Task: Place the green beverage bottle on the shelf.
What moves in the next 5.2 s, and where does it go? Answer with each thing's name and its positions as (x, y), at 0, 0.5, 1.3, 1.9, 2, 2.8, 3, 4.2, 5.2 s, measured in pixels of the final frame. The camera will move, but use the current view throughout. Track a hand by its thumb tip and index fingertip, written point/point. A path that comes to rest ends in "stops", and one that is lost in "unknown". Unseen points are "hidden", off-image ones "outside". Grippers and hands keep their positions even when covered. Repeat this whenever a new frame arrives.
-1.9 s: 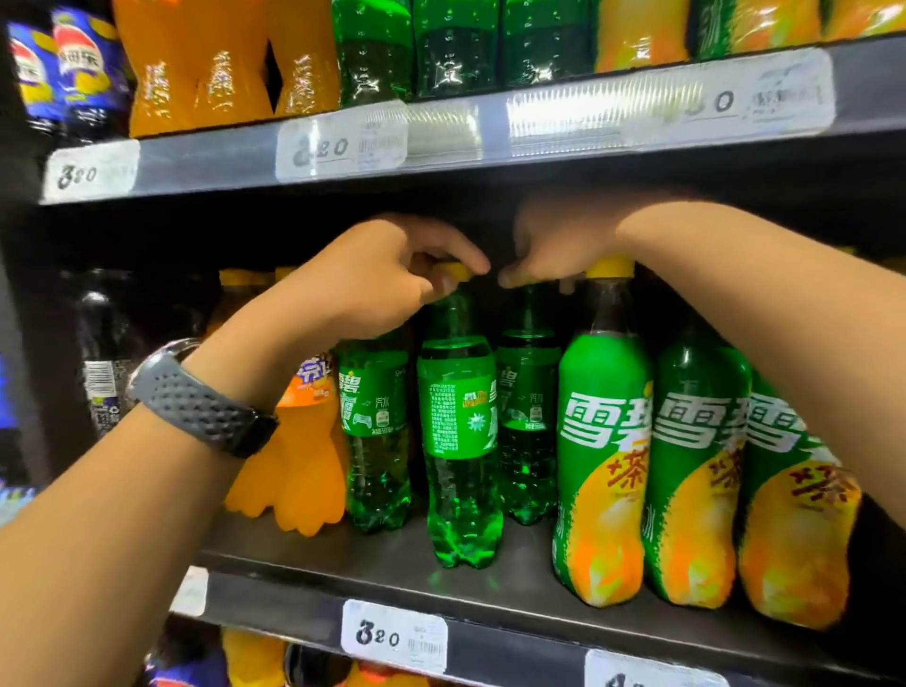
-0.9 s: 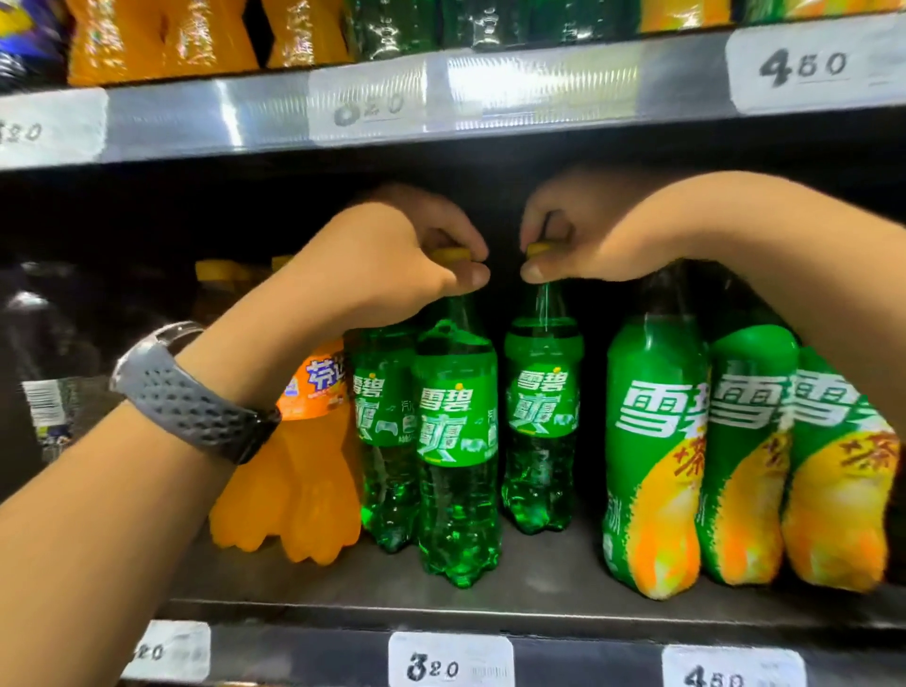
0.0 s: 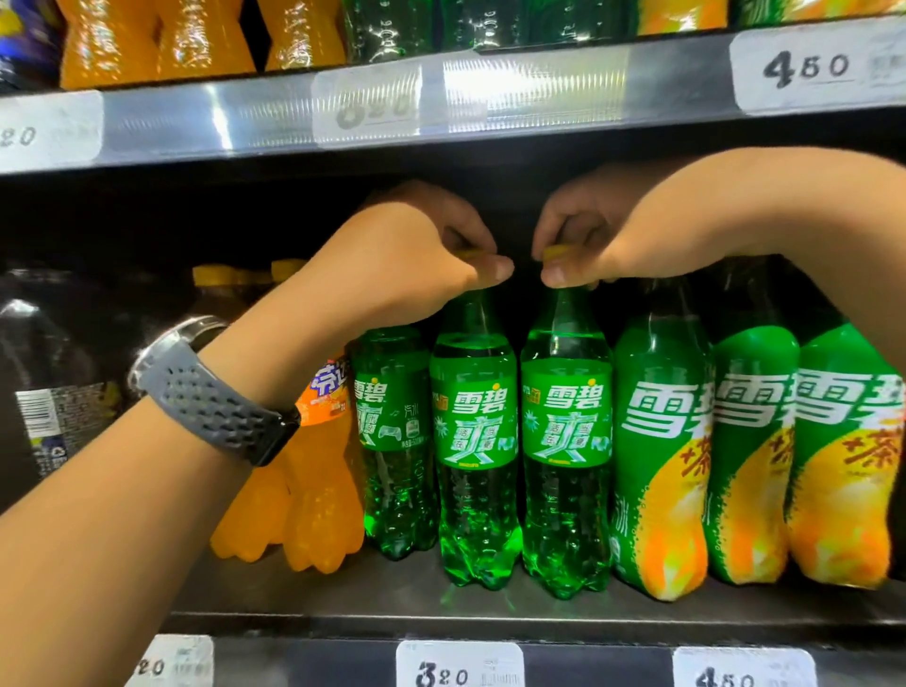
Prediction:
orange Fanta bottle: (238, 422) (238, 422) (238, 422) (238, 422) (238, 422) (254, 416) (258, 416) (179, 430) (179, 430)
left hand: (516, 261)/(503, 254) (351, 237)/(351, 213) (317, 266)/(320, 255) (311, 275)/(324, 256) (307, 281)/(319, 251) (252, 500)/(144, 421) (278, 501)/(191, 442) (118, 630)/(113, 593) outside
right hand: (536, 286)/(541, 270) (374, 261)/(394, 248) (347, 284)/(371, 272) (347, 292)/(367, 276) (343, 294)/(368, 283) (191, 289)/(221, 271) (185, 290)/(221, 266) (221, 606)/(133, 665) outside

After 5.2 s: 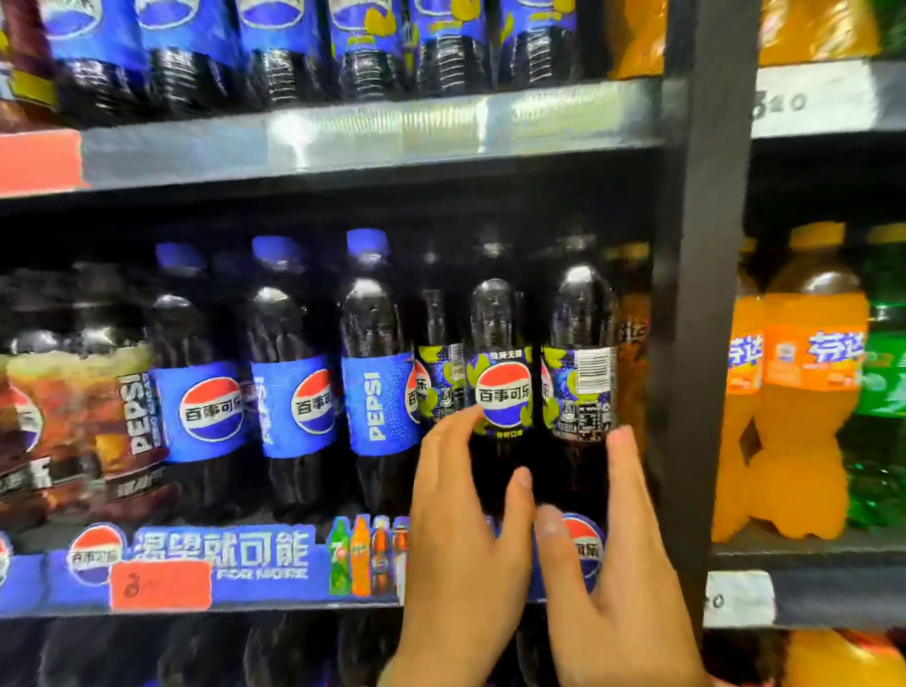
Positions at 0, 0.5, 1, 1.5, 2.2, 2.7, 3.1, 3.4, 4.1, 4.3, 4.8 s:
blue-label Pepsi bottle: (379, 382) (379, 382) (379, 382) (379, 382) (379, 382) (379, 382) (379, 382) (369, 382) (346, 386) stops
left hand: (523, 471)/(495, 403) (544, 311)/(535, 248) (617, 295)/(586, 205) (602, 261)/(559, 191) (489, 473)/(491, 409) (496, 464)/(480, 397) (424, 422)/(337, 358) (413, 428)/(331, 359) (379, 439)/(331, 375) (380, 450)/(326, 375) (378, 447)/(326, 375)
right hand: (534, 525)/(590, 433) (529, 449)/(635, 390) (511, 476)/(610, 408) (506, 478)/(591, 399) (498, 487)/(523, 412) (506, 488)/(531, 408) (452, 294)/(444, 268) (420, 250)/(408, 227) (399, 248)/(430, 224) (395, 259)/(431, 223) (398, 250)/(405, 232)

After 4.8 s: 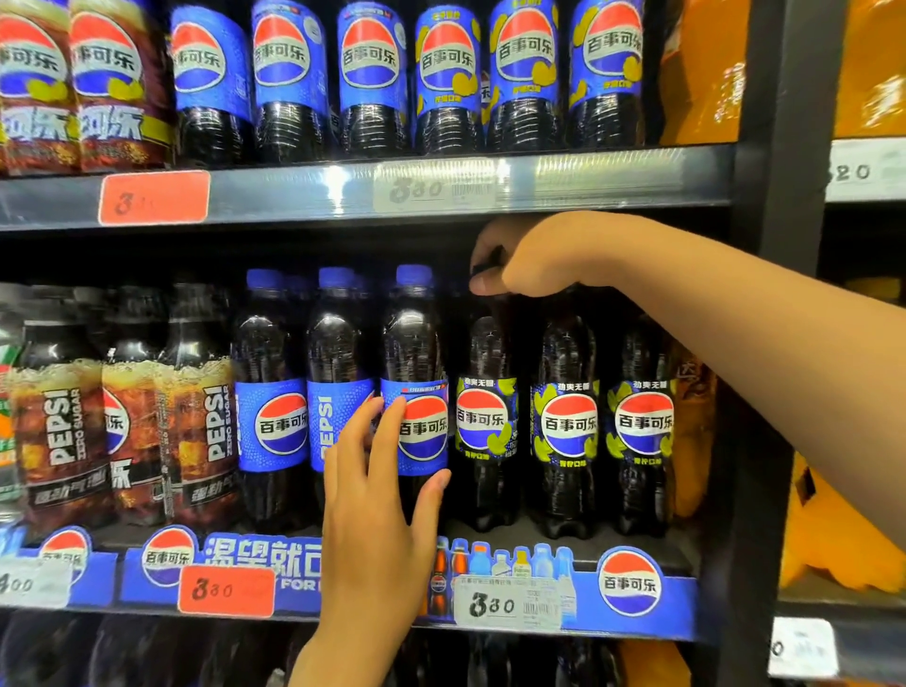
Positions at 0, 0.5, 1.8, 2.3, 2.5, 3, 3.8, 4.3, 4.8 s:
left hand: (442, 469)/(400, 398) (440, 474)/(394, 401) (346, 399)/(302, 337) (371, 318)/(333, 265) (348, 325)/(337, 253) (307, 297)/(300, 244) (279, 300)/(281, 250) (133, 289)/(136, 253) (119, 287)/(136, 260)
right hand: (467, 284)/(470, 267) (471, 283)/(461, 262) (386, 280)/(392, 266) (391, 280)/(390, 257) (390, 282)/(389, 259) (326, 275)/(346, 222) (281, 302)/(313, 278) (200, 275)/(213, 221) (140, 284)/(181, 256)

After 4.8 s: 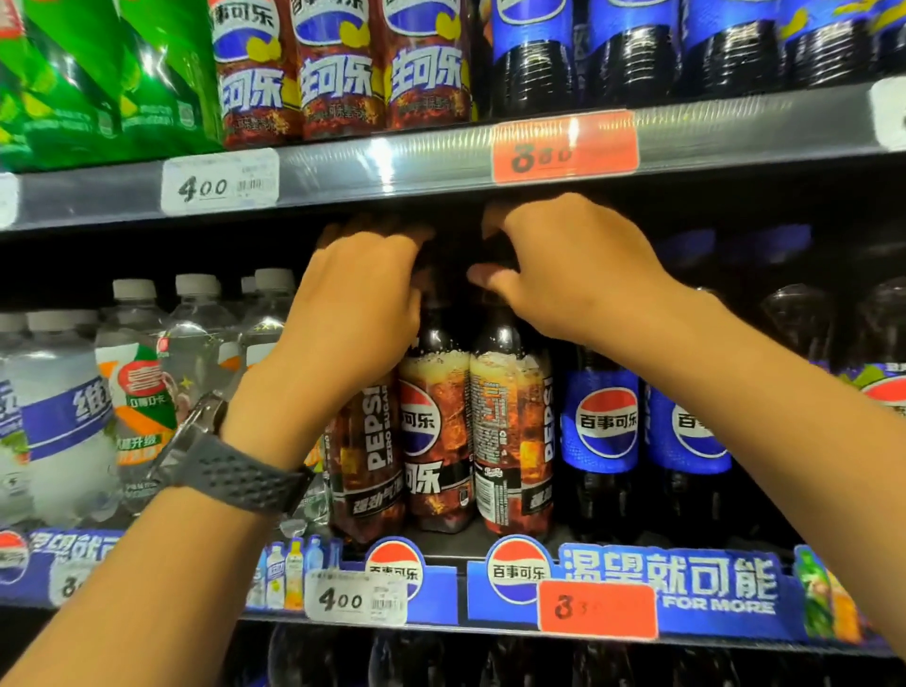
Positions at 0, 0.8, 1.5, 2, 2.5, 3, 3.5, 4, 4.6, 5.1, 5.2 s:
Pepsi Zero bottle with iced cola label: (510, 411) (509, 411) (518, 407) (530, 408) (546, 435) stops
Pepsi Zero bottle with iced cola label: (435, 411) (451, 410) (434, 409) (433, 408) (444, 426) stops
Pepsi Zero bottle with iced cola label: (364, 421) (364, 421) (364, 421) (364, 421) (364, 421) (347, 414) (338, 414) (348, 415) (344, 431) stops
clear 7UP bottle: (273, 390) (273, 390) (273, 390) (273, 390) (279, 409) (268, 405) (257, 408) (268, 409) (263, 408) stops
clear 7UP bottle with cartoon bear: (198, 382) (198, 382) (198, 382) (198, 382) (198, 382) (198, 382) (198, 382) (198, 382) (198, 382) (179, 409) (178, 409)
left hand: (416, 268)/(419, 237) (437, 250)/(421, 231) (451, 253)/(438, 222) (445, 249)/(437, 210) (302, 289)/(298, 280) (285, 277)/(300, 258) (297, 275)/(303, 242) (279, 280)/(289, 261) (203, 271)/(224, 239) (201, 282)/(205, 283) (207, 279)/(211, 273)
right hand: (464, 263)/(487, 228) (474, 255)/(502, 244) (472, 251)/(515, 241) (483, 256)/(490, 235) (314, 266)/(321, 220) (311, 272)/(347, 254) (318, 270)/(312, 248) (302, 271)/(379, 283) (275, 264)/(342, 256) (247, 286)/(266, 283) (253, 287)/(268, 281)

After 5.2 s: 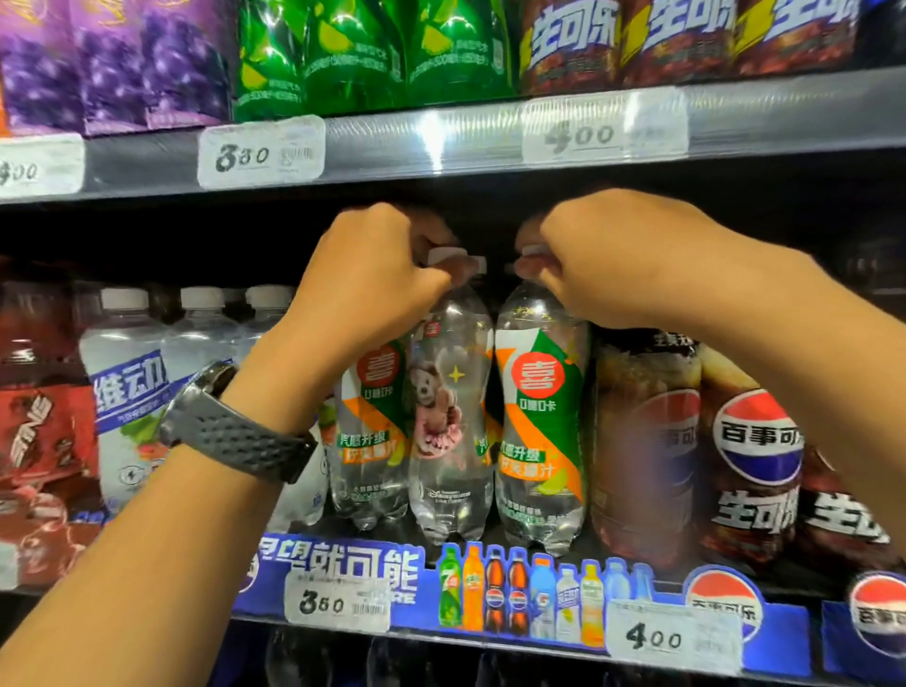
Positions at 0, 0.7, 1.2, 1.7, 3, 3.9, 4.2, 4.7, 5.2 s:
clear 7UP bottle: (541, 408) (544, 411) (537, 412) (542, 412) (542, 412) (542, 412) (542, 412) (534, 407) (441, 380)
clear 7UP bottle with cartoon bear: (452, 404) (448, 403) (455, 404) (443, 404) (456, 404) (457, 402) (453, 422) stops
clear 7UP bottle: (369, 408) (369, 408) (369, 408) (349, 393) (350, 397) (358, 398) (359, 399) (357, 399) (346, 412)
left hand: (473, 254)/(455, 248) (439, 256)/(424, 265) (491, 249)/(441, 266) (363, 261)/(363, 243) (381, 265)/(386, 252) (393, 258)/(386, 251) (393, 261)/(387, 249) (384, 264)/(387, 246) (220, 254)/(243, 219)
right hand: (526, 264)/(527, 259) (545, 284)/(549, 279) (542, 281)/(536, 284) (415, 235)/(457, 237) (421, 271)/(430, 258) (424, 265)/(428, 250) (442, 247)/(471, 249) (508, 268)/(525, 252) (259, 254)/(272, 230)

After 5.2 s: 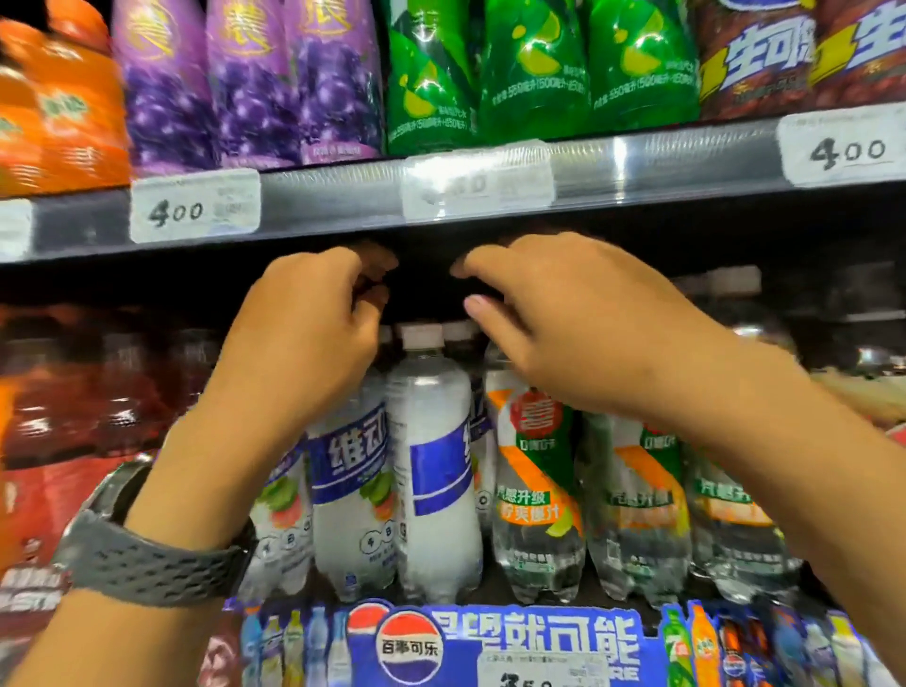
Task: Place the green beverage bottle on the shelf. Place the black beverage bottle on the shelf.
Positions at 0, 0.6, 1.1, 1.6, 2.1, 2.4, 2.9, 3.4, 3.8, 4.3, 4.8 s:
white drink bottle with blue label: (432, 465) (428, 462) (440, 463) (444, 464) stops
white drink bottle with blue label: (354, 465) (337, 466) (340, 465) (344, 466) (338, 468) (351, 468) (367, 463) (381, 449) stops
white drink bottle with blue label: (279, 482) (279, 482) (279, 482) (279, 482) (279, 482) (262, 470) (285, 466) (297, 454) stops
left hand: (372, 291)/(388, 253) (381, 332)/(364, 317) (368, 334)/(377, 321) (369, 338)/(381, 324) (290, 334)/(277, 302) (281, 345)/(262, 337) (281, 336)/(278, 327) (224, 455)/(228, 430) outside outside outside
right hand: (462, 289)/(453, 262) (385, 349)/(392, 332) (372, 347)/(423, 326) (382, 337)/(430, 315) (326, 319)/(383, 317) (303, 338)/(328, 328) (306, 341)/(326, 334) (333, 477)/(341, 459) outside outside outside

